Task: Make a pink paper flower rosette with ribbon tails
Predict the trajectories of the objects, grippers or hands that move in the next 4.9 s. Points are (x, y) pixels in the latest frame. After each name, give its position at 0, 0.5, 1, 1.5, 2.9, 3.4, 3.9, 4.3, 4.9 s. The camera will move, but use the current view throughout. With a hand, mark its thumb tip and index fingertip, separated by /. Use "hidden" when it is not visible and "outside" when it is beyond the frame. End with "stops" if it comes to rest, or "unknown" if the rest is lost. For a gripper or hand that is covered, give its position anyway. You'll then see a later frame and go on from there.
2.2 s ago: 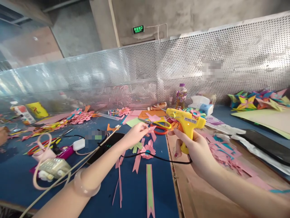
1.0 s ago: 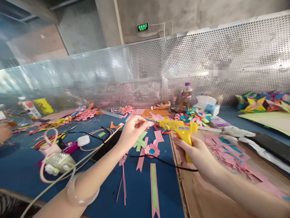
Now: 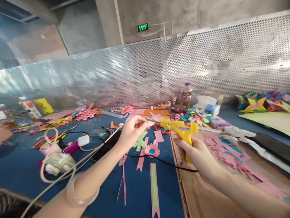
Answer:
yellow hot glue gun: (182, 130) (182, 130) (184, 130) (184, 130) hidden hidden (94, 124) stops
folded pink paper petal: (150, 124) (150, 124) (150, 125) (149, 123) (115, 103) (119, 104) (123, 105) (149, 121) (162, 128)
left hand: (148, 123)/(148, 124) (148, 122)/(148, 124) (149, 123)/(147, 125) (146, 121)/(145, 122) (113, 107)/(113, 106) (115, 106)/(115, 106) (120, 107)/(119, 106) (148, 124)/(151, 123) (154, 140)/(151, 140)

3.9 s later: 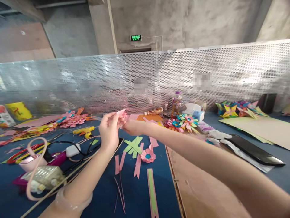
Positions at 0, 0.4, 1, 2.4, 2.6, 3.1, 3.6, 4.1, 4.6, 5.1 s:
folded pink paper petal: (121, 113) (147, 128) (158, 134) (173, 138) (172, 140) (172, 141) (171, 144) (169, 146) stops
pink paper flower with blue center: (148, 156) (148, 156) (150, 156) (162, 149) (162, 149) (162, 148) stops
left hand: (119, 115)/(118, 113) (146, 131)/(148, 130) (152, 146)/(148, 146) (161, 146)/(157, 141) (161, 146)/(158, 141) (160, 145)/(158, 141) stops
right hand: (128, 134)/(131, 136) (150, 130)/(151, 130) (160, 135)/(160, 140) (172, 141)/(173, 146) (172, 142)/(173, 147) (171, 144)/(172, 148) (170, 147)/(166, 146) (171, 148)/(166, 149) (170, 147)/(165, 147) (171, 147)/(165, 147)

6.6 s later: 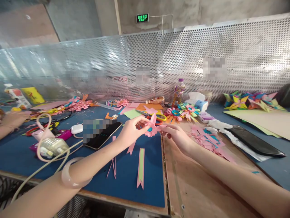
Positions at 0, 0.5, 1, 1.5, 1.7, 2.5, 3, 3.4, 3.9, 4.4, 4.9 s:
folded pink paper petal: (161, 128) (160, 129) (159, 127) (158, 125) (156, 126) (160, 135) (162, 139) (161, 142) stops
left hand: (150, 127)/(151, 124) (149, 125)/(150, 123) (149, 125)/(150, 122) (150, 126)/(149, 124) (148, 125)/(148, 124) (146, 127)/(148, 130) (146, 129)/(148, 132) (146, 132)/(149, 134) stops
right hand: (162, 127)/(157, 129) (164, 123)/(158, 126) (163, 125)/(160, 126) (162, 124)/(159, 123) (161, 128)/(158, 125) (160, 134)/(158, 130) (162, 134)/(163, 129) (164, 134)/(163, 132) (163, 136)/(161, 135) stops

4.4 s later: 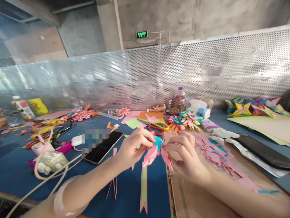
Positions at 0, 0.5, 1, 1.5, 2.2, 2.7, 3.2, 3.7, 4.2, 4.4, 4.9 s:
folded pink paper petal: (166, 158) (167, 159) (167, 160) (167, 158) (168, 159) (168, 139) (165, 140) (163, 139) (143, 127) (145, 123) (138, 118)
pink paper flower with blue center: (157, 143) (157, 144) (157, 144) (157, 144) (157, 145) (157, 141) (154, 142) (153, 141) (137, 133) (138, 133) (131, 130)
left hand: (150, 144)/(154, 149) (150, 144)/(154, 150) (151, 145)/(154, 149) (150, 144)/(153, 148) (152, 146)/(154, 150) (155, 142)/(154, 138) (154, 138)/(153, 136) (153, 137)/(152, 136) (141, 125)/(139, 125) (141, 126)/(139, 126) (133, 121)/(133, 123)
right hand: (168, 149)/(165, 149) (168, 149)/(165, 148) (169, 150)/(165, 150) (170, 150)/(165, 150) (167, 150)/(165, 149) (164, 146)/(165, 145) (160, 142)/(158, 145) (167, 137)/(163, 146) (166, 138)/(162, 137) (157, 140)/(153, 140) (150, 144)/(148, 142)

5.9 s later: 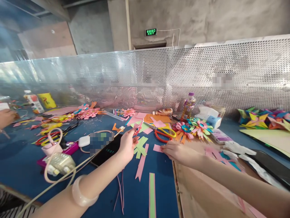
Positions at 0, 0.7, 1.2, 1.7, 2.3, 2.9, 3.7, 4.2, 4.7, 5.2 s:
folded pink paper petal: hidden (140, 119) (153, 125) (165, 142) (166, 144) (165, 146) (166, 148) (168, 146) stops
pink paper flower with blue center: (136, 134) (136, 128) (146, 130) (155, 142) (157, 144) (158, 148) (158, 152) (159, 151) (158, 149) (158, 148)
small pink paper square: (158, 148) (159, 125) hidden hidden hidden hidden hidden hidden hidden hidden
left hand: (137, 128)/(136, 130) (135, 124)/(134, 124) (144, 129)/(142, 125) (155, 139)/(156, 136) (158, 144)/(156, 139) (161, 147)/(157, 140) (162, 151)/(158, 145) (163, 150)/(158, 144) (161, 145)/(158, 141) (161, 146)/(158, 142)
right hand: (167, 154)/(160, 154) (144, 133)/(143, 132) (157, 125)/(151, 133) (169, 137)/(164, 139) (168, 140)/(166, 142) (168, 143)/(167, 146) (168, 146)/(167, 149) (172, 140)/(167, 144) (163, 150)/(162, 149) (162, 153)/(158, 153)

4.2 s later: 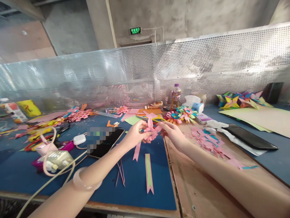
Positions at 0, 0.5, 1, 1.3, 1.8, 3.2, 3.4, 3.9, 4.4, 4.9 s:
pink paper flower with blue center: (150, 134) (150, 132) (150, 132) (150, 132) (151, 128) stops
left hand: (153, 132)/(149, 128) (151, 129)/(149, 127) (151, 130)/(149, 128) (151, 128)/(150, 128) (153, 133)/(152, 127) (148, 128)/(148, 130) (149, 128)/(148, 130) (152, 131)/(151, 133) stops
right hand: (160, 122)/(157, 128) (153, 132)/(153, 133) (152, 135)/(150, 137) (153, 134)/(151, 137) (154, 131)/(153, 135) (153, 133)/(152, 135) (154, 132)/(154, 135) stops

